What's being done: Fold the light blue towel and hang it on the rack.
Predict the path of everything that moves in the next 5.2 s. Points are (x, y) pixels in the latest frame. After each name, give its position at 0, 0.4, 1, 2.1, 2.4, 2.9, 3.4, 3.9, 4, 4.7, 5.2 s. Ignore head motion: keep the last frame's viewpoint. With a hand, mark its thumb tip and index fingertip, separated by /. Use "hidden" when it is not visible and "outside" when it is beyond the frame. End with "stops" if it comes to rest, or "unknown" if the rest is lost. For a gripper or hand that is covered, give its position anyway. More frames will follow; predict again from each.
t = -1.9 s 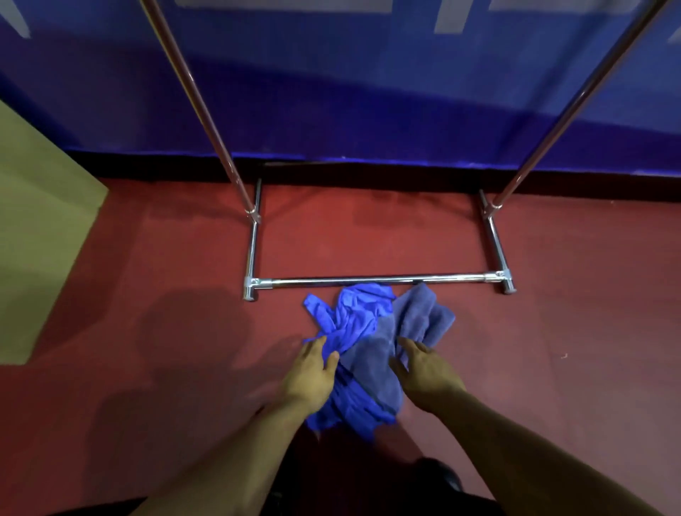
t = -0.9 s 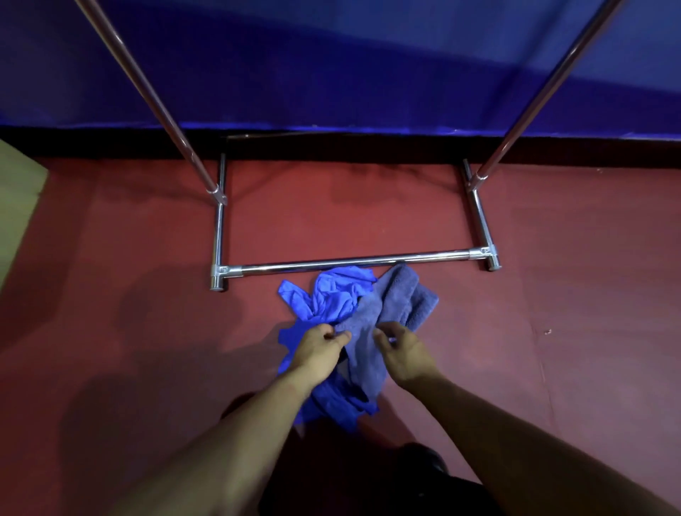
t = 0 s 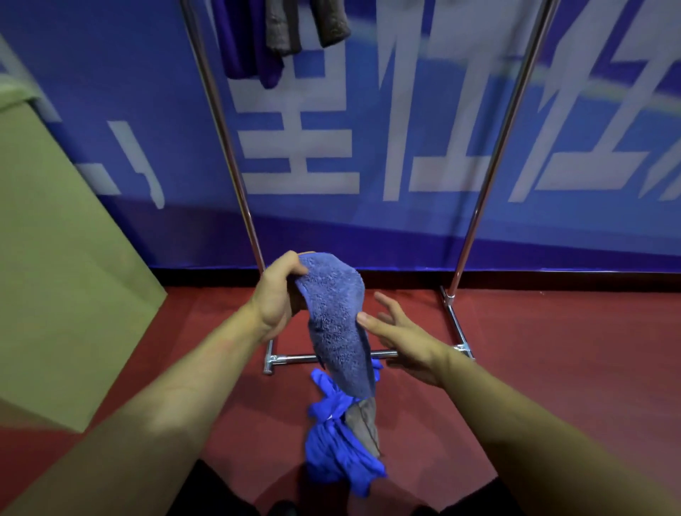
light blue fluffy towel: (338, 319) (337, 303) (351, 312) (351, 296) (348, 304) (326, 305) (346, 313) (346, 316) (356, 316) (352, 288) (351, 279)
left hand: (311, 270)/(335, 261) (281, 261)/(322, 244) (293, 245)/(353, 297) (274, 253)/(288, 253) (273, 256)/(281, 265) (265, 253)/(283, 256) (288, 274)/(297, 271) (277, 272)/(281, 279) (288, 290)/(296, 284) (271, 256)/(266, 256) (270, 259)/(263, 250)
right hand: (353, 313)/(371, 294) (368, 304)/(327, 352) (374, 282)/(362, 287) (432, 240)/(387, 265) (452, 235)/(403, 259) (369, 316)/(353, 322) (407, 273)/(384, 283) (406, 276)/(400, 282) (411, 269)/(408, 280) (432, 249)/(430, 249) (428, 255)/(436, 236)

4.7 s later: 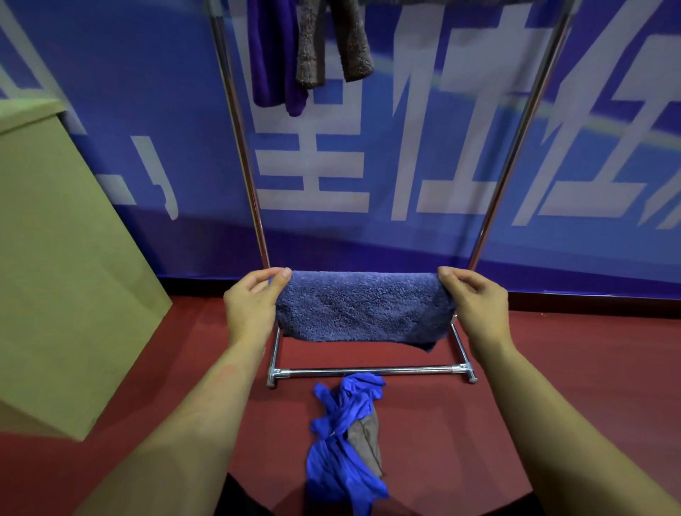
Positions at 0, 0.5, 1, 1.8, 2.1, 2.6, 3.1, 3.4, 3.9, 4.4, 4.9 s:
left hand: (289, 273)/(284, 273) (288, 276)/(282, 267) (287, 269)/(283, 263) (309, 290)/(279, 256) (304, 294)/(274, 269) (303, 298)/(307, 292) (292, 282)/(276, 266) (287, 272)/(281, 269) (295, 280)/(284, 270) (298, 282)/(276, 267) (298, 284)/(297, 279)
right hand: (444, 272)/(441, 272) (440, 277)/(447, 260) (446, 270)/(457, 253) (433, 288)/(460, 256) (432, 298)/(426, 290) (437, 292)/(431, 294) (443, 289)/(453, 263) (443, 279)/(442, 270) (430, 283)/(437, 268) (428, 285)/(447, 265) (439, 293)/(445, 285)

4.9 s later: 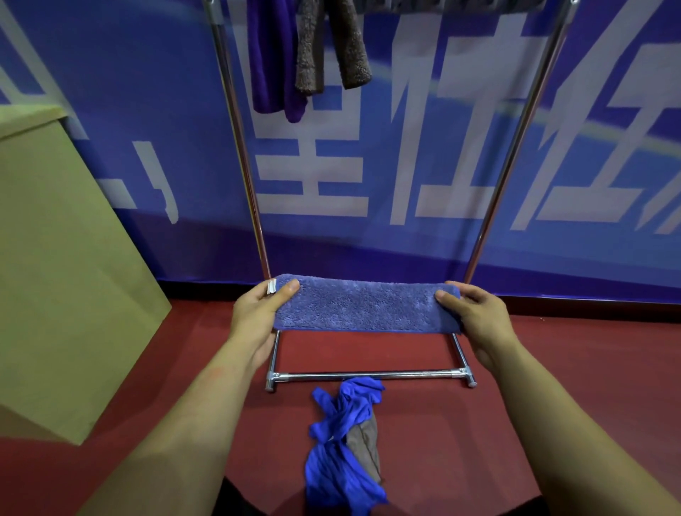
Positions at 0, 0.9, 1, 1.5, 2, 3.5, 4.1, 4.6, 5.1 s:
light blue fluffy towel: (366, 305) (346, 379) (348, 372) (355, 384) (368, 345) (376, 305) (388, 288) (432, 111) outside
left hand: (297, 287)/(296, 283) (359, 336)/(357, 319) (362, 333)/(361, 315) (333, 307)/(330, 294) (359, 310)/(371, 334) (376, 313)/(374, 294) (374, 298)/(384, 269) (387, 147)/(400, 106) outside
right hand: (437, 297)/(443, 289) (366, 361)/(363, 326) (355, 378)/(348, 340) (349, 379)/(344, 371) (370, 317)/(365, 313) (380, 295)/(375, 307) (383, 291)/(386, 275) (451, 139)/(443, 114) outside

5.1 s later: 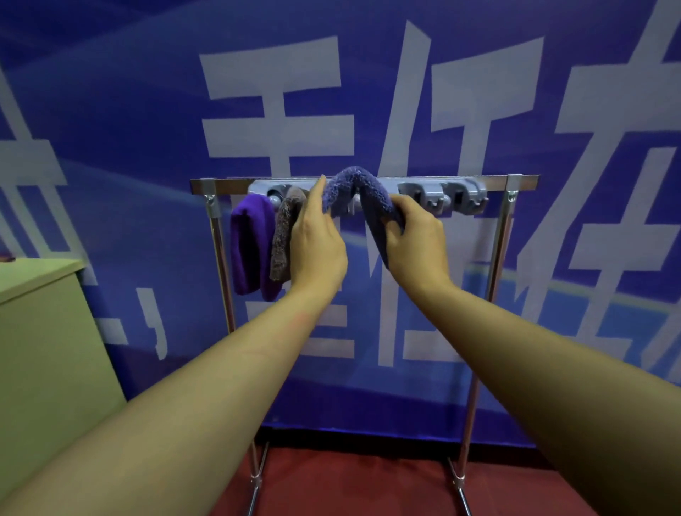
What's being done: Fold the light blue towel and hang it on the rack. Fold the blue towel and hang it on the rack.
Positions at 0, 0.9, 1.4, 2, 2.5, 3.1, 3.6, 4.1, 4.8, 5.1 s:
light blue fluffy towel: (360, 191) (345, 233) (345, 252) stops
left hand: (321, 213)/(318, 175) (335, 273)/(337, 265) (317, 390)/(315, 367) outside outside outside outside outside outside outside
right hand: (396, 221)/(382, 200) (359, 257)/(357, 251) (352, 376)/(357, 353) outside outside outside outside (351, 502)/(322, 515) outside outside

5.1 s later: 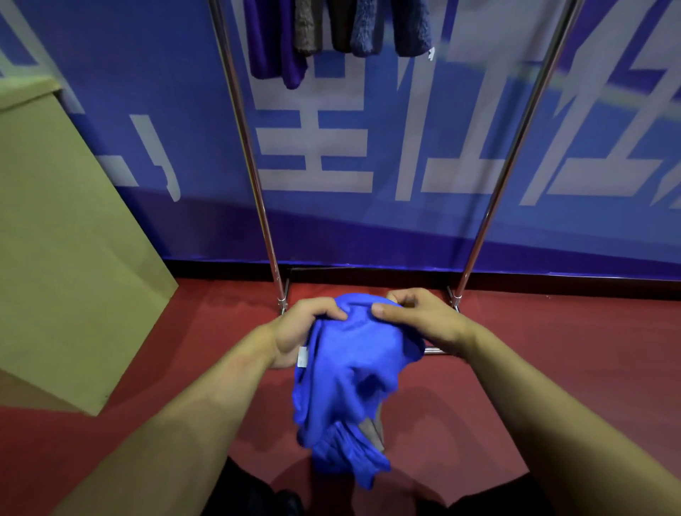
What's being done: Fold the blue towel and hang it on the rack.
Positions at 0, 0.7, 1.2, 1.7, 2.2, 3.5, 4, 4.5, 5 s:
bright blue towel: (351, 362) (337, 312) (356, 324) (348, 319) (349, 325) (370, 294) (371, 275) (369, 266) (369, 269)
left hand: (351, 323)/(370, 326) (301, 252)/(323, 261) (300, 265)/(310, 268) (292, 262)/(300, 264) (288, 258)/(300, 263) (262, 262)/(270, 263) (258, 240)/(264, 247) (249, 238)/(250, 234) (247, 234)/(258, 243)
right hand: (368, 311)/(396, 320) (367, 287)/(351, 298) (413, 264)/(400, 290) (408, 333)/(402, 332) (457, 255)/(387, 282) (461, 252)/(450, 263) (477, 242)/(477, 229) (485, 234)/(478, 222) (488, 232)/(485, 220)

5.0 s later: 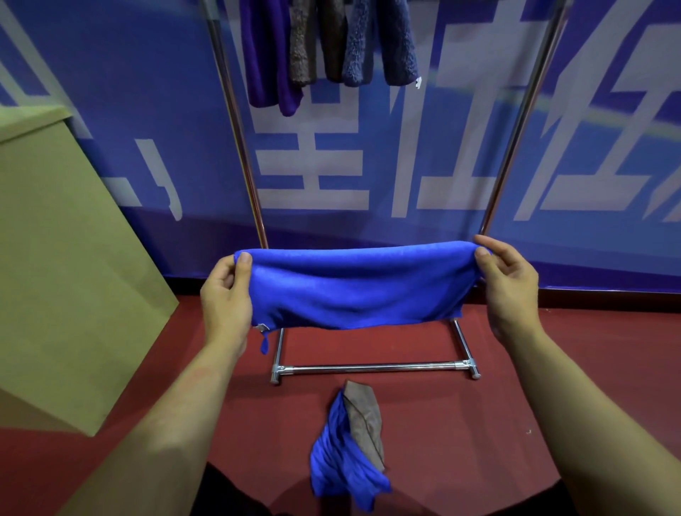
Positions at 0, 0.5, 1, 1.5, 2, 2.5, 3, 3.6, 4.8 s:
bright blue towel: (360, 287) (363, 296) (361, 298) (363, 292) (364, 296) (363, 290) (365, 300) stops
left hand: (244, 254)/(255, 262) (257, 260)/(259, 258) (263, 271)/(249, 254) (264, 267)/(262, 263) (265, 268)/(263, 265) (268, 274)/(262, 266) (276, 280)/(266, 272) (278, 293)/(268, 283) (270, 289)/(272, 286)
right hand: (477, 249)/(474, 238) (467, 260)/(468, 240) (454, 276)/(475, 246) (463, 257)/(472, 244) (457, 269)/(461, 254) (451, 276)/(459, 253) (451, 273)/(464, 254) (449, 279)/(467, 259) (453, 274)/(454, 275)

